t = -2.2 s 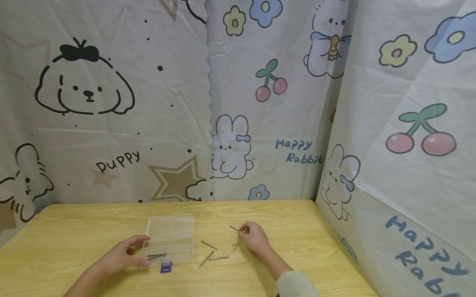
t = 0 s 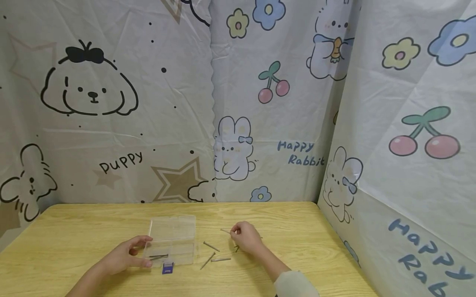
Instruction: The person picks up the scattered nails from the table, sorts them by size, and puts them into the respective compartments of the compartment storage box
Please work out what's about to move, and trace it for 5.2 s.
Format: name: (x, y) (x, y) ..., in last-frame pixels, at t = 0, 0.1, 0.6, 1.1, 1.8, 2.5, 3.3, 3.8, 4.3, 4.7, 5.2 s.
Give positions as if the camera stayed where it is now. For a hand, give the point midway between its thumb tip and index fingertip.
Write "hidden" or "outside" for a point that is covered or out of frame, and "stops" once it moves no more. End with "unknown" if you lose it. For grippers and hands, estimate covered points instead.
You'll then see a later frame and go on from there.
long steel nail: (226, 232) (225, 231) (219, 234) (213, 235) (201, 239) (187, 242) (168, 250) (161, 255) (158, 257) stops
right hand: (231, 231) (230, 231) (225, 233) (220, 235) (208, 238) (194, 241) (177, 249) (170, 253) (167, 254) stops

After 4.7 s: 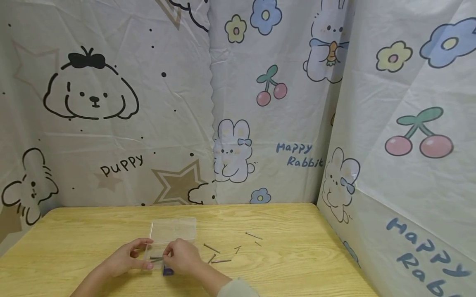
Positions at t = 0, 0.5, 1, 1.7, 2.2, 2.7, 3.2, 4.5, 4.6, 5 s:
right hand: (167, 255) (165, 255) (165, 255) (163, 254) (164, 254) (177, 247) (194, 245) (238, 241) (240, 241) (252, 242)

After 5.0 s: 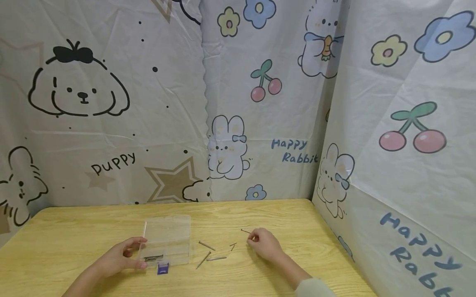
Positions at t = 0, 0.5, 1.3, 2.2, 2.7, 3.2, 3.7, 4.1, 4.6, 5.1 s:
short steel nail: (253, 241) (253, 241) (252, 241) (230, 241) (216, 243) (203, 245) (193, 247) (183, 249) (179, 252) (180, 254)
right hand: (247, 239) (255, 238) (252, 240) (232, 241) (219, 243) (207, 246) (197, 247) (187, 250) (182, 251) (181, 251)

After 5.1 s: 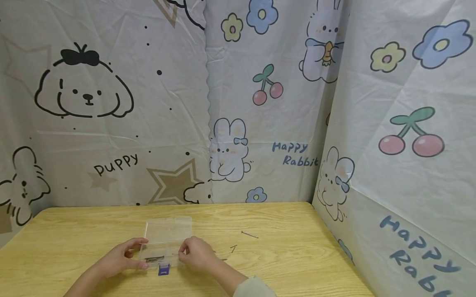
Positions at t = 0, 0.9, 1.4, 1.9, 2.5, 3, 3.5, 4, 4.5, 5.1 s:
short steel nail: (234, 247) (234, 247) (234, 247) (234, 247) (234, 247) (233, 246) (233, 246) (231, 244) (222, 244) (209, 246)
right hand: (182, 252) (183, 245) (202, 241) (218, 240) (232, 241) (236, 242) (236, 243) (232, 243) (224, 244) (212, 245)

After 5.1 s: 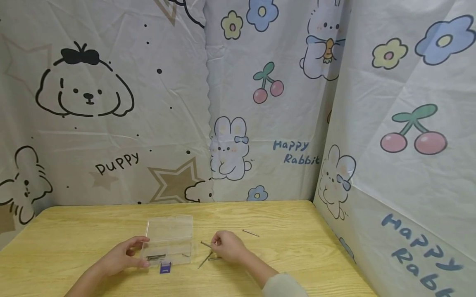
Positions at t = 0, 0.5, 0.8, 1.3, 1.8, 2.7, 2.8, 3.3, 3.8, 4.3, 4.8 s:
short steel nail: (210, 244) (198, 247) (190, 248) (182, 251) stops
right hand: (213, 244) (201, 246) (194, 247) (186, 250) (186, 250) (184, 250) (184, 249) (196, 245) (216, 241) (233, 240) (236, 242)

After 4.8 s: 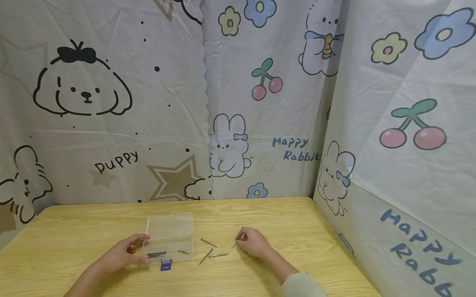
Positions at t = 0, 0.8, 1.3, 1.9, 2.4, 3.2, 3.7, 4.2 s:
short steel nail: (234, 245) (235, 246) (234, 246) (233, 246) (233, 245) (222, 244) (212, 243) (200, 245)
right hand: (236, 239) (236, 241) (238, 242) (236, 243) (235, 242) (224, 244) (214, 243) (204, 243)

